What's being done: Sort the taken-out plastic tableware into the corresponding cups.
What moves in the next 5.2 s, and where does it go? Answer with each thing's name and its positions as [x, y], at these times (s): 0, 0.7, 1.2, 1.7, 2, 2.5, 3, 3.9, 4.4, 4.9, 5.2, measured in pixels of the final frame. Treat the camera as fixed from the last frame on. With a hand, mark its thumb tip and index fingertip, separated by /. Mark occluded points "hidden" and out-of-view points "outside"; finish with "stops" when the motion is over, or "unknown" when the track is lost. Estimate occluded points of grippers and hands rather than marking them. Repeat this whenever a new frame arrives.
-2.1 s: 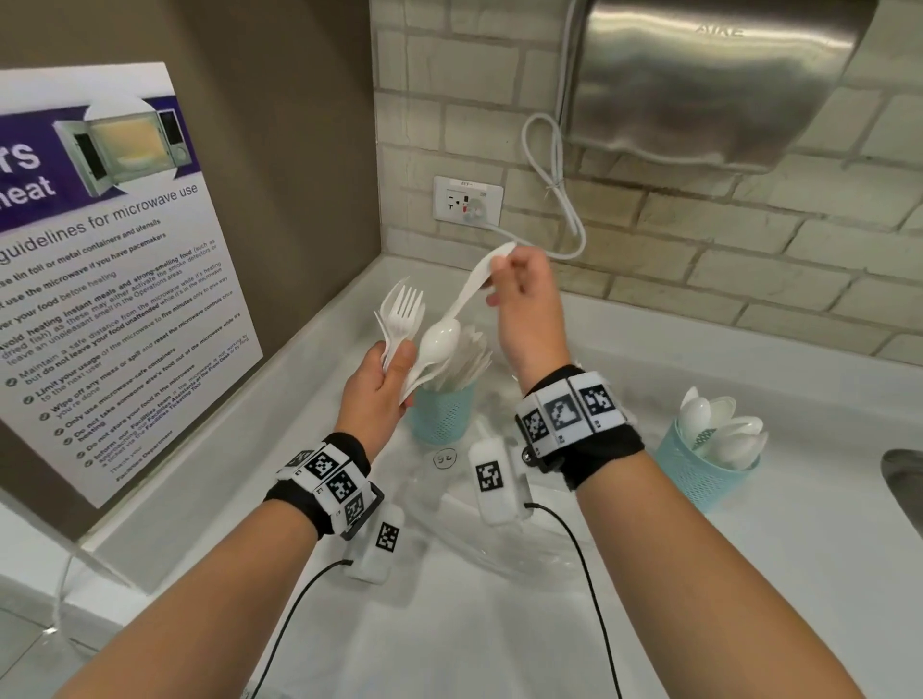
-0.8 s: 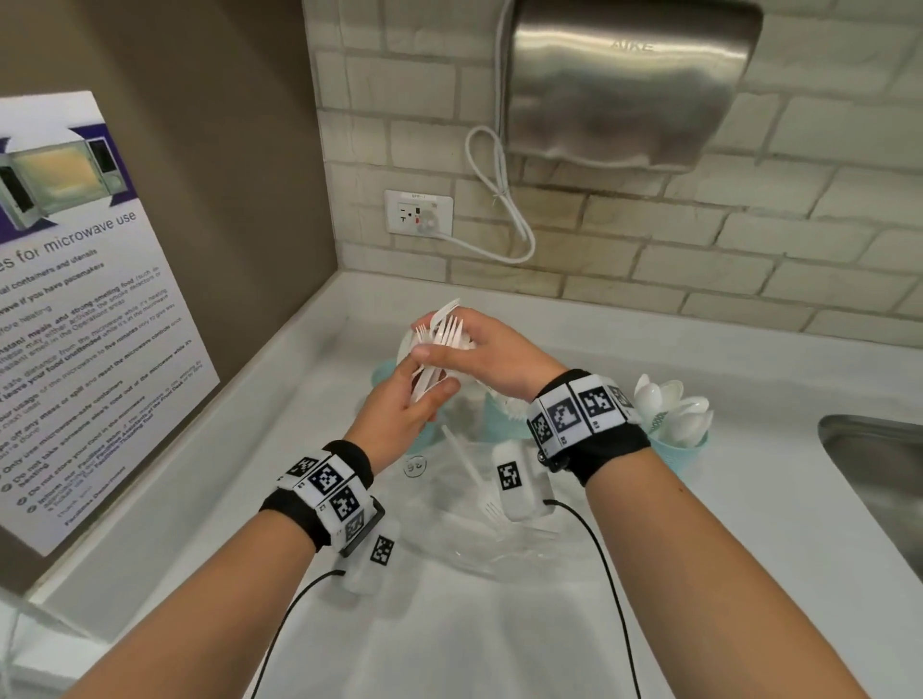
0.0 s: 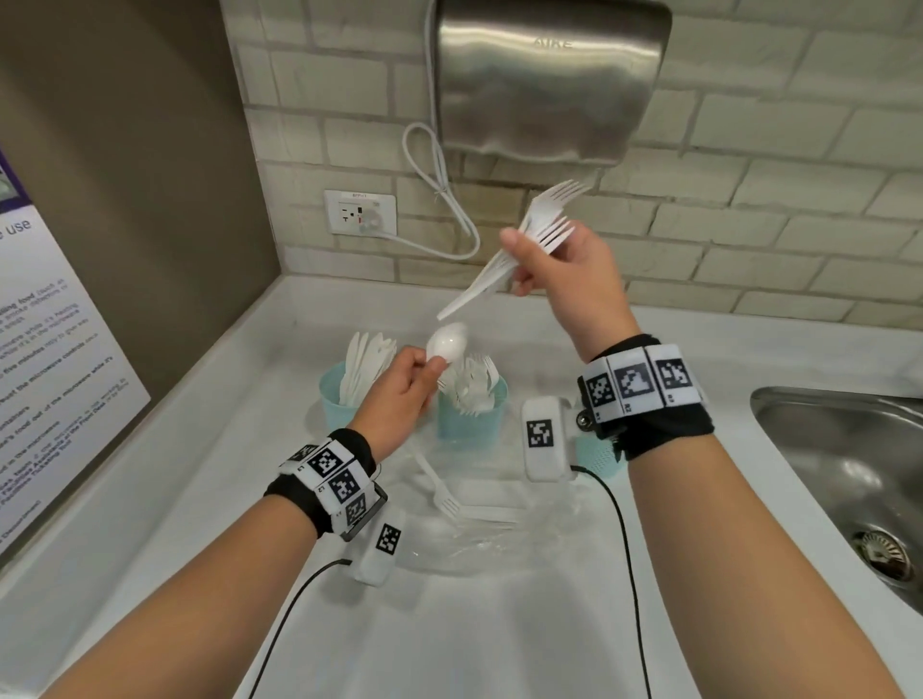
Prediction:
clear plastic bag: [469, 519] [469, 519] [469, 519] [469, 519] [469, 519] [484, 534] [473, 529] [481, 529] [496, 525] [496, 522] [489, 501]
bunch of white plastic forks: [519, 248] [496, 363] hidden hidden hidden hidden hidden hidden hidden hidden hidden
bunch of white plastic spoons: [443, 350] [405, 342] [519, 349] [666, 375] [617, 387] hidden hidden hidden hidden hidden hidden
bunch of white plastic forks: [450, 500] [450, 500] [450, 500] [450, 500] [450, 500] [450, 500] [485, 494] [468, 498] [510, 519] [498, 503] [502, 478]
bunch of white plastic spoons: hidden hidden hidden hidden hidden hidden hidden [489, 538] [500, 529] [510, 519] [517, 480]
left hand: [441, 357]/[436, 372] [403, 327]/[417, 364] [492, 372]/[508, 363] [598, 430]/[590, 400] [605, 420]/[592, 402] [438, 483]/[480, 484] [469, 476]/[468, 469] [437, 486]/[446, 478] [489, 574]/[492, 509] [470, 517]/[464, 488] [473, 497]/[471, 475]
right hand: [503, 234]/[518, 243] [470, 364]/[491, 367] [484, 336]/[494, 330] [693, 326]/[689, 325] [608, 375]/[628, 370] [512, 493]/[497, 486] [517, 508]/[498, 504] [542, 546]/[532, 520] [551, 540]/[531, 488] [580, 521]/[570, 485] [569, 467]/[565, 428]

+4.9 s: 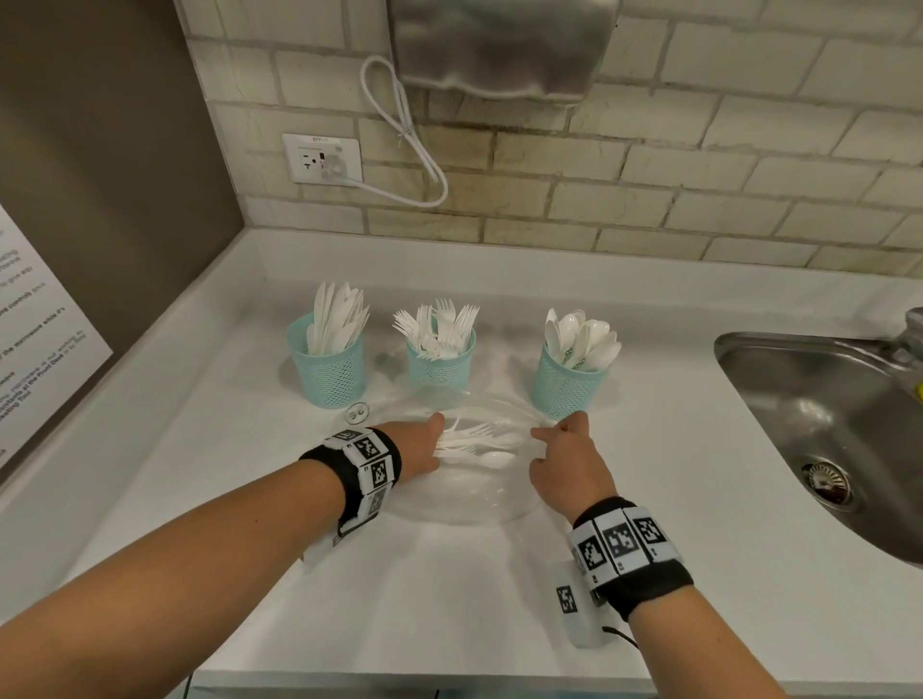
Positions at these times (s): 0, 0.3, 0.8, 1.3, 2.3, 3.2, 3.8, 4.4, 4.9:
clear plastic bag: [464, 461] [454, 440] [415, 439] stops
bunch of white plastic forks: [459, 437] [461, 411] [439, 378] [415, 314] [266, 282] [423, 304] [459, 289] [462, 305] [477, 262]
bunch of white plastic spoons: [479, 458] [483, 420] [440, 372] [389, 315] [235, 292] [381, 289] [395, 285] [381, 293] [395, 297]
left hand: [440, 458]/[435, 432] [441, 438]/[439, 417] [458, 404]/[446, 360] [424, 327]/[439, 332] [280, 297]/[285, 301] [404, 283]/[423, 305] [412, 290]/[428, 315] [398, 302]/[397, 295] [400, 326]/[407, 310]
right hand: [543, 456]/[535, 425] [531, 405]/[528, 369] [452, 348]/[443, 344] [437, 320]/[432, 278] [324, 302]/[322, 305] [416, 275]/[400, 303] [422, 272]/[431, 296] [439, 312]/[449, 306] [464, 253]/[456, 275]

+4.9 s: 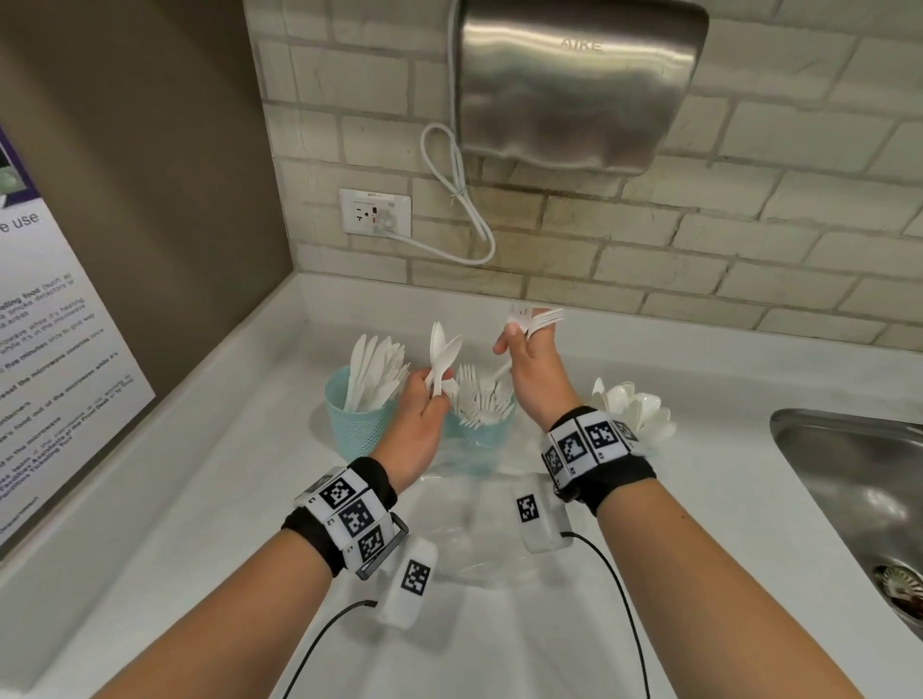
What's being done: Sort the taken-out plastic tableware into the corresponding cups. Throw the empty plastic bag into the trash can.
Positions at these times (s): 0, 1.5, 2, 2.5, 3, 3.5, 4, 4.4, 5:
clear plastic bag: [473, 526] [473, 526] [473, 526] [473, 526] [458, 547] [460, 531] [462, 533] [471, 535] [474, 527]
bunch of white plastic forks: [528, 331] [486, 383] [502, 385] hidden hidden hidden hidden hidden hidden
bunch of white plastic spoons: [440, 360] [640, 388] [616, 403] hidden hidden hidden hidden hidden hidden
left hand: [442, 391]/[450, 373] [479, 348]/[489, 344] [498, 379]/[505, 367] [445, 413]/[455, 402] [343, 525]/[327, 538] [380, 503]/[399, 499] [299, 517]/[298, 487] [325, 582]/[348, 464] [333, 510]/[315, 451]
right hand: [514, 319]/[503, 340] [615, 388]/[636, 373] [618, 406]/[622, 387] [558, 454]/[556, 428] [575, 535]/[583, 531] [544, 525]/[533, 515] [626, 567]/[621, 540] [616, 566]/[602, 510] [633, 544]/[645, 472]

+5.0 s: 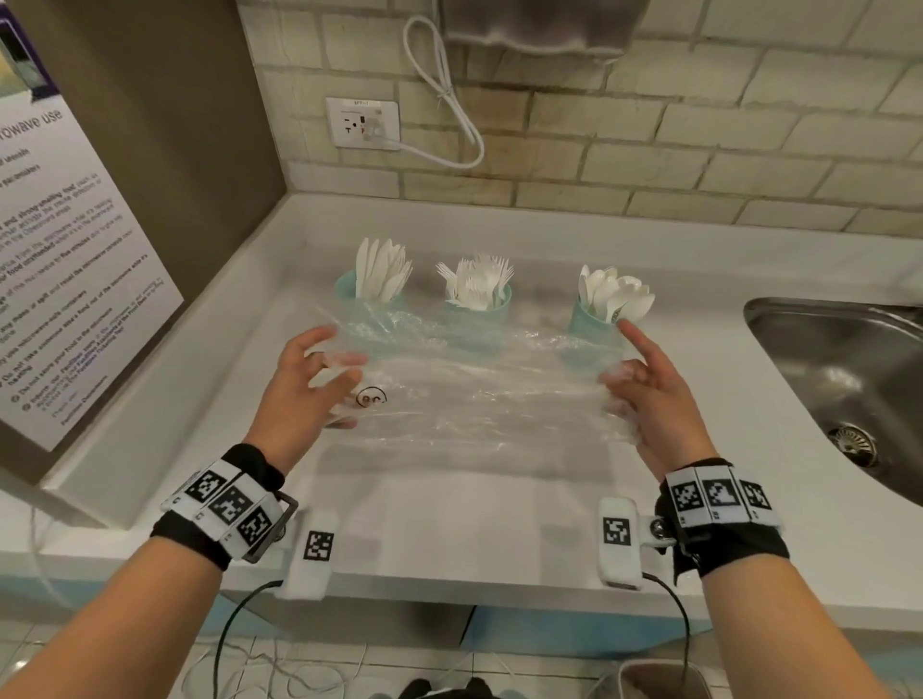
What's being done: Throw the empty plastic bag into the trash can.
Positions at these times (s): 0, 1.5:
clear plastic bag: [479, 386] [504, 318]
left hand: [360, 370]/[338, 325] [477, 376]/[448, 359]
right hand: [613, 386]/[622, 326] [598, 288]/[571, 268]

